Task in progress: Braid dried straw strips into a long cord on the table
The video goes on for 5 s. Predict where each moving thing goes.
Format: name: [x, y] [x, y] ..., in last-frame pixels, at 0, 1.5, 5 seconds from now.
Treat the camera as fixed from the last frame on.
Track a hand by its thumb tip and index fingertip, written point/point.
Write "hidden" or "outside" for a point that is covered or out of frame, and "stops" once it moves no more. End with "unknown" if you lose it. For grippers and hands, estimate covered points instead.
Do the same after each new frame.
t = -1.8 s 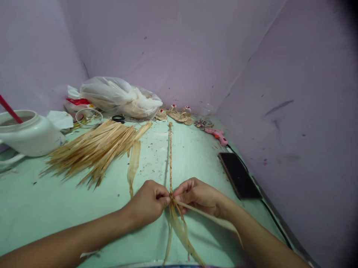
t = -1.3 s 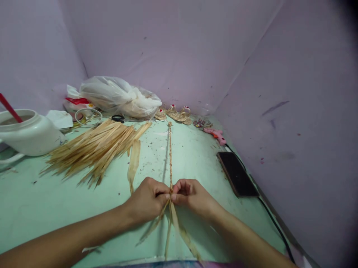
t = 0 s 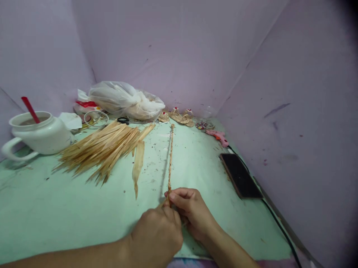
braided straw cord: [171, 165] [174, 167] [178, 152]
left hand: [168, 229]/[172, 218] [170, 205]/[165, 211] unknown
right hand: [168, 195]/[169, 202] [177, 229]/[167, 217] [172, 118]/[173, 120]

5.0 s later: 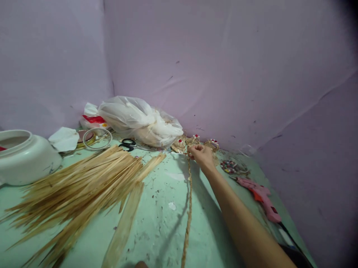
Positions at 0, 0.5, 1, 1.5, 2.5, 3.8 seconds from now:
braided straw cord: [190, 208] [152, 151] [151, 186] [161, 170] [216, 229] [172, 199]
right hand: [190, 150]/[190, 154] [216, 157]/[220, 161] [229, 236]/[227, 236] [164, 192]/[168, 188] [205, 173]/[197, 169] [174, 211]/[179, 204]

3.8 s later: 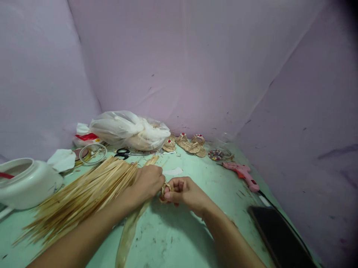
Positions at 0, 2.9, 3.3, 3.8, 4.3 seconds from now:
braided straw cord: [166, 190] [180, 161] [181, 163] [187, 161] [211, 182]
left hand: [162, 175]/[158, 182] [176, 161]/[175, 161] [176, 161]/[175, 162] [175, 166]/[173, 165] [174, 169]/[172, 168]
right hand: [166, 196]/[171, 192] [184, 160]/[184, 161] [184, 169]/[183, 172] [191, 166]/[190, 166] [185, 171]/[185, 174]

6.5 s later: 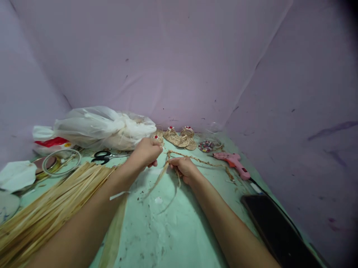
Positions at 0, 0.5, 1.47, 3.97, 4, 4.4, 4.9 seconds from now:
braided straw cord: [195, 159] [194, 159] [207, 164] [193, 158] [193, 158] [203, 163] [193, 159]
left hand: [164, 154]/[163, 157] [166, 166]/[165, 167] [166, 167]/[161, 165] unknown
right hand: [169, 162]/[172, 167] [170, 166]/[170, 171] [173, 163]/[173, 166] [167, 175]/[166, 174] [167, 175]/[166, 174] [175, 159]/[175, 164] [170, 168]/[171, 171]

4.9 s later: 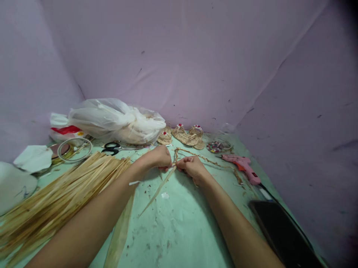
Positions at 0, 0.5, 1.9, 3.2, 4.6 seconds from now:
wide flat straw strip: [121, 227] [121, 227] [155, 187] [128, 197] [128, 197]
left hand: [169, 165]/[169, 168] [129, 192]/[121, 192] [172, 163]/[171, 162] [128, 153]/[128, 154] [169, 166]/[170, 166]

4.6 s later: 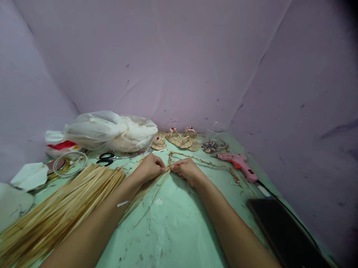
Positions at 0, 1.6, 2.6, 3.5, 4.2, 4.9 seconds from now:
thin straw strip: [148, 189] [160, 202] [194, 203] [199, 198] [197, 193] [193, 195]
right hand: [170, 168]/[171, 169] [168, 168]/[169, 173] [171, 169]/[171, 170] [171, 168]/[172, 171] [173, 169]/[172, 172] [172, 174]/[172, 177]

